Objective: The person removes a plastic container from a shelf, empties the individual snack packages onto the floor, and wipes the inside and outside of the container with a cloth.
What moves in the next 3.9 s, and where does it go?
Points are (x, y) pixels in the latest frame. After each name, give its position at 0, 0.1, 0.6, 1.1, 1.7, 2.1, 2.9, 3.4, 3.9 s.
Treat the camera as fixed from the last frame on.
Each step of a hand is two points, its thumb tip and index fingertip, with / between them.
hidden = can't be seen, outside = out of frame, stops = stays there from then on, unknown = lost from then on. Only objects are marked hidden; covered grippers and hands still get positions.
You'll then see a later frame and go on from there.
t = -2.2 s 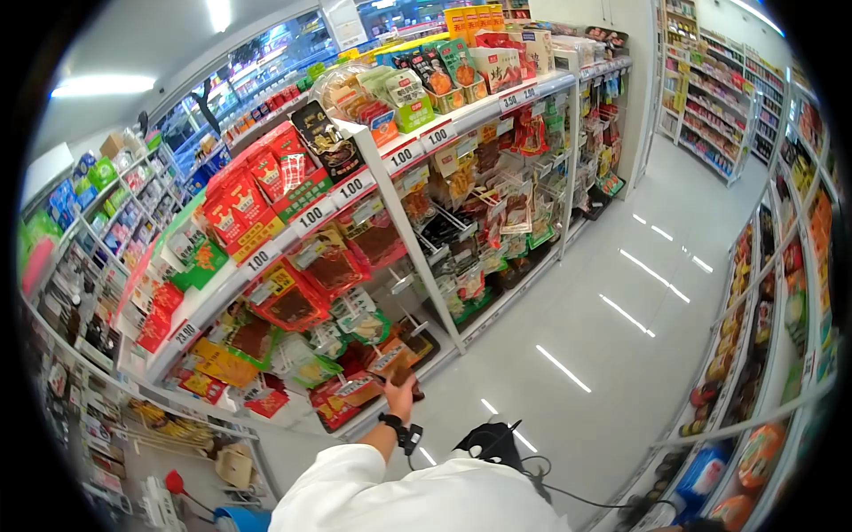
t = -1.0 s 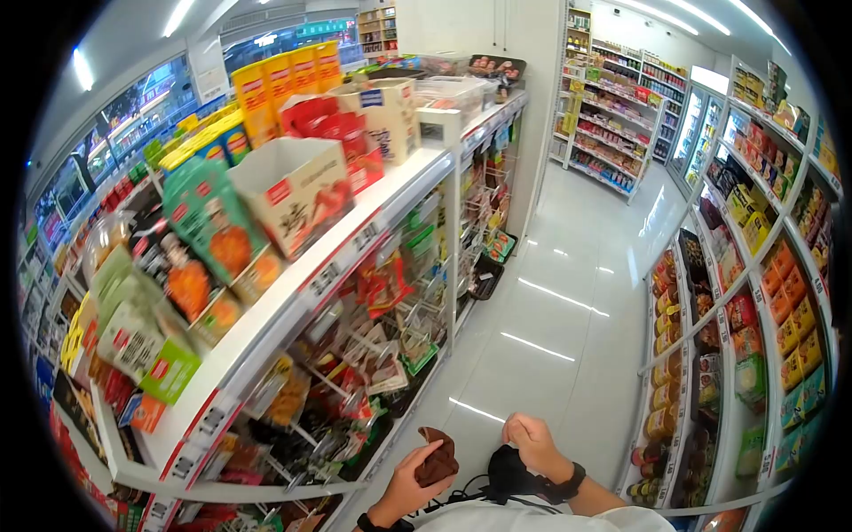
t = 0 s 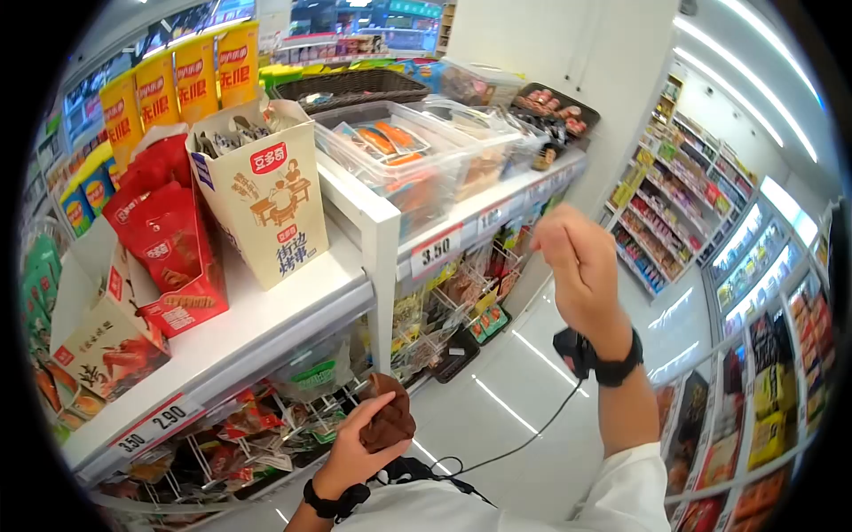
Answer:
brown cloth: (387, 416) (385, 395) (391, 369) (398, 383) (393, 377) (407, 364) (514, 344) (541, 340) (547, 350)
clear plastic container: (390, 166) (390, 166) (385, 161) (394, 166) (421, 174) (466, 185) (600, 259) (605, 288) (581, 298)
bunch of orange-and-blue snack packs: hidden hidden hidden hidden hidden hidden hidden (612, 264) (587, 276)
bunch of orange-and-blue snack packs: hidden hidden hidden hidden hidden hidden hidden (617, 311) (599, 326)
left hand: (410, 443)/(392, 393) (408, 423)/(389, 371) (419, 387)/(385, 344) (421, 393)/(383, 357) (421, 387)/(383, 351) (416, 375)/(397, 338) (522, 315)/(524, 300) (552, 292)/(551, 302) (565, 300)/(557, 310)
right hand: (527, 233)/(547, 249) (484, 197)/(510, 200) (428, 198)/(438, 169) (431, 185)/(444, 154) (469, 170)/(487, 133) (527, 208)/(550, 159) (644, 307)/(660, 297) (636, 323)/(640, 332) (615, 341)/(618, 352)

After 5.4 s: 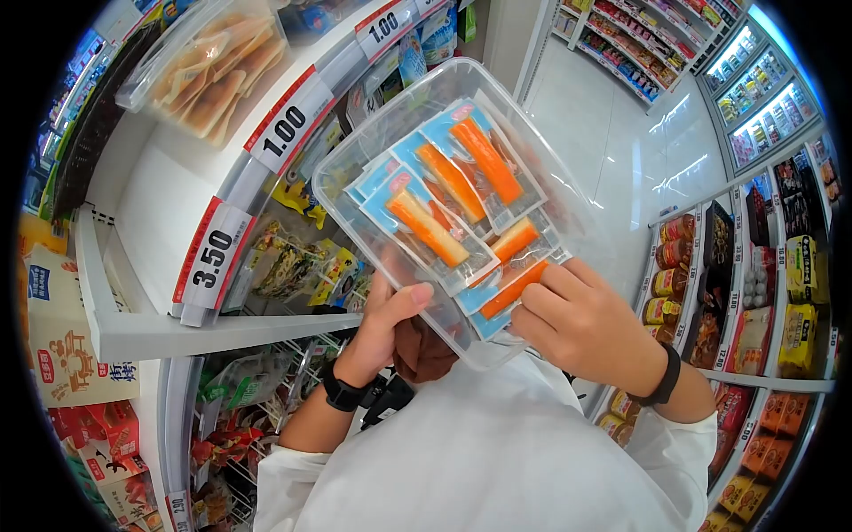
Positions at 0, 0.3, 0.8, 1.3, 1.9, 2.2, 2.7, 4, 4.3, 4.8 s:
brown cloth: (425, 351) (426, 351) (421, 355) (423, 368) (471, 345) (462, 339) (461, 320) (468, 331) stops
clear plastic container: (455, 214) (457, 214) (461, 219) (464, 258) (483, 308) (485, 307) (481, 297) stops
bunch of orange-and-blue snack packs: (450, 186) (451, 186) (448, 196) (456, 240) (475, 291) (479, 296) (477, 290) (474, 296) stops
bunch of orange-and-blue snack packs: (513, 273) (514, 273) (504, 284) (487, 311) (499, 313) (489, 317) (484, 307) stops
left hand: (424, 282)/(426, 224) (426, 281)/(427, 224) (421, 290)/(423, 232) (430, 315)/(432, 266) (473, 313)/(458, 304) (451, 322)/(450, 322) (452, 307)/(455, 306) (457, 321)/(460, 321) stops
right hand: (535, 324)/(536, 321) (537, 320)/(544, 321) (530, 327)/(536, 328) (569, 292)/(579, 242) (519, 302)/(508, 297) (506, 310)/(500, 305) (499, 301)/(494, 297) (479, 295)/(478, 287) (479, 296)/(476, 285) (473, 305)/(472, 290)

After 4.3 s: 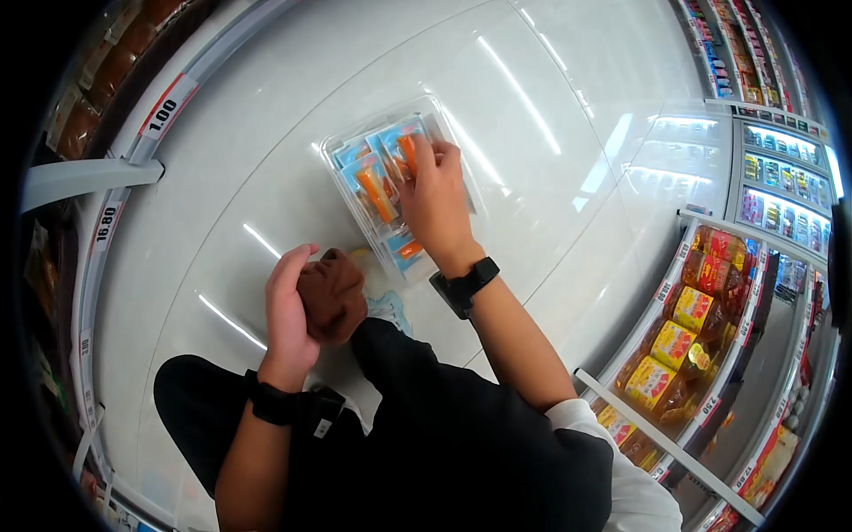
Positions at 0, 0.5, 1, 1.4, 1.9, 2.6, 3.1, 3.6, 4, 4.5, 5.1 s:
brown cloth: (333, 295) (330, 296) (321, 288) (326, 287) (324, 287) (327, 283) (339, 283) (351, 292) (344, 290) (328, 293) (321, 291)
bunch of orange-and-blue snack packs: (393, 170) (388, 168) (391, 168) (392, 168) (385, 172) (394, 158) (634, 229) (517, 266) (529, 265) stops
bunch of orange-and-blue snack packs: (407, 249) (407, 249) (407, 249) (407, 249) (407, 249) (407, 249) (407, 249) (407, 249) (407, 249) (417, 231) (416, 231)
left hand: (302, 248)/(318, 246) (298, 251)/(315, 249) (291, 247)/(306, 245) (298, 246)/(312, 246) (297, 247)/(309, 245) (302, 242)/(315, 243) (320, 241)/(332, 240) (335, 252)/(344, 249) (325, 249)/(334, 247) (304, 254)/(309, 252) (297, 252)/(305, 250)
right hand: (406, 175)/(414, 134) (375, 197)/(393, 146) (384, 190)/(433, 138) (379, 196)/(423, 145) (377, 188)/(395, 141) (374, 178)/(400, 130) (590, 178)/(574, 157) (494, 235)/(512, 235) (527, 216)/(564, 206) (416, 222)/(404, 203) (432, 236)/(412, 201)

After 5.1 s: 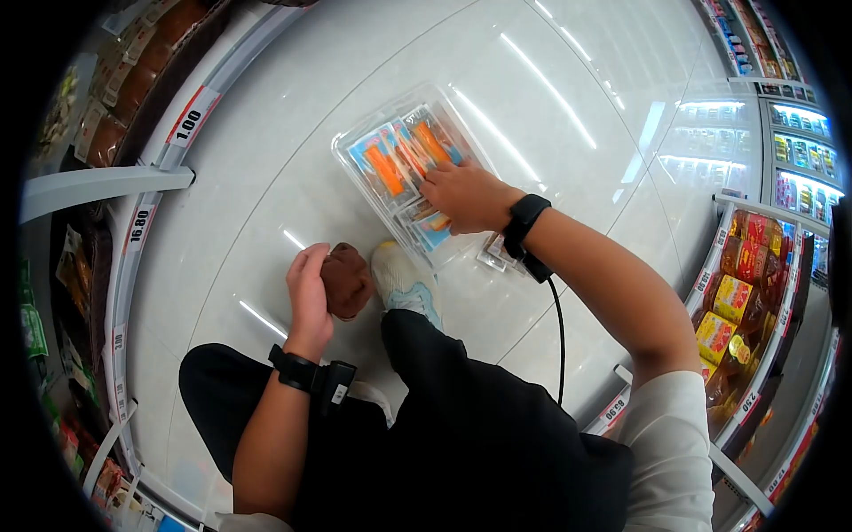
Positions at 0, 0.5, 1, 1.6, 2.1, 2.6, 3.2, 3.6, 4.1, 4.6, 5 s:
bunch of orange-and-blue snack packs: (433, 215) (435, 215) (597, 232) (558, 258) (560, 244) stops
right hand: (456, 225)/(434, 191) (461, 214)/(442, 201) (576, 234)/(587, 223) (545, 248)/(557, 242) (577, 230)/(594, 228) (410, 170)/(429, 137) (391, 153)/(407, 142) (410, 153)/(422, 138) (391, 165)/(414, 134) (389, 187)/(409, 144) (384, 184)/(407, 146)

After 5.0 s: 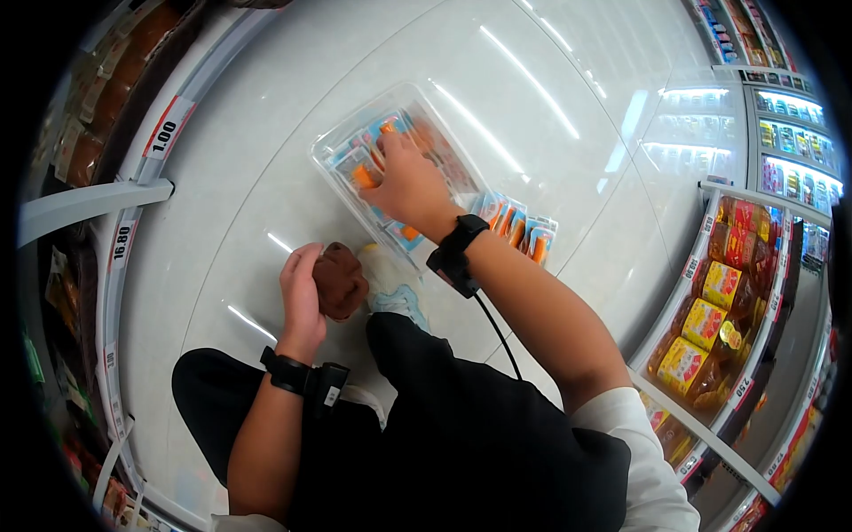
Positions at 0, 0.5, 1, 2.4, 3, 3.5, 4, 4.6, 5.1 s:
brown cloth: (341, 281) (355, 279) (360, 281) (335, 288) stops
bunch of orange-and-blue snack packs: (375, 158) (474, 166) (534, 253) (540, 232) stops
bunch of orange-and-blue snack packs: hidden (384, 162) (384, 162) (374, 161) (375, 163) (371, 160) (373, 165) (366, 167) (367, 161)
left hand: (315, 242)/(323, 242) (333, 239)/(341, 238) (340, 241)/(347, 240) (307, 251)/(315, 248) stops
right hand: (364, 187)/(386, 147) (463, 182)/(490, 137) (529, 249)/(550, 237) (370, 166)/(407, 131) (382, 153)/(398, 130) (369, 171)/(388, 147) (405, 142)/(397, 127) (371, 167)/(376, 142) (365, 189)/(380, 165)

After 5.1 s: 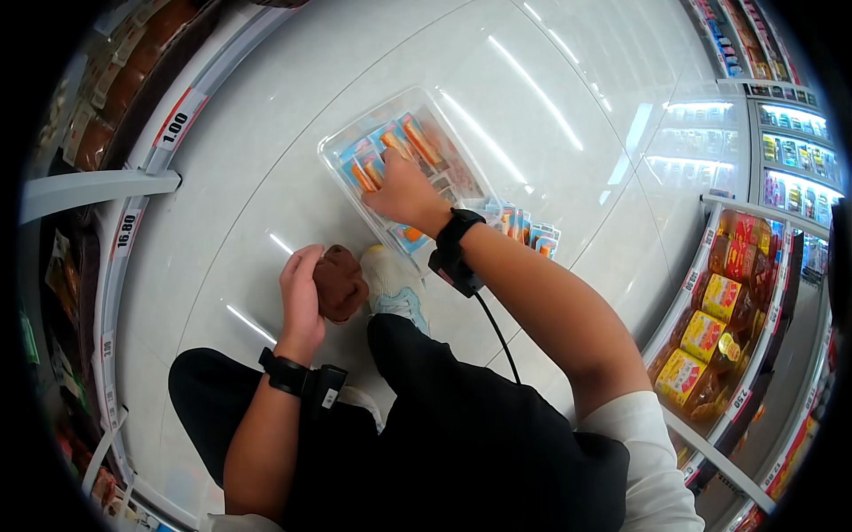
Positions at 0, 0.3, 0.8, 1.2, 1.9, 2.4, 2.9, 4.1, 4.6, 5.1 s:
brown cloth: (341, 283) (346, 282) (360, 282) (352, 280) (360, 283) (352, 286) (345, 287) (333, 287) stops
bunch of orange-and-blue snack packs: (542, 239) (542, 239) (542, 239) (493, 247) (470, 265) (465, 266) (448, 276) stops
bunch of orange-and-blue snack packs: (377, 161) (413, 155) (558, 254) (550, 255) (550, 255) (550, 255) (550, 255) (550, 255) (550, 255) hidden
bunch of orange-and-blue snack packs: hidden hidden (392, 155) (392, 155) (392, 155) (392, 155) (392, 155) (384, 164) stops
left hand: (315, 244)/(324, 244) (322, 242)/(330, 241) (340, 241)/(348, 241) (332, 241)/(338, 239) (339, 242)/(347, 241) (330, 245)/(339, 244) (320, 248)/(327, 246) (306, 249)/(314, 247) stops
right hand: (372, 190)/(387, 167) (401, 179)/(423, 145) (533, 246)/(547, 234) (476, 250)/(509, 227) (459, 266)/(469, 239) (465, 264)/(482, 245) (414, 184)/(420, 158) (395, 154)/(410, 148) (381, 160)/(392, 145) (386, 169)/(388, 156)

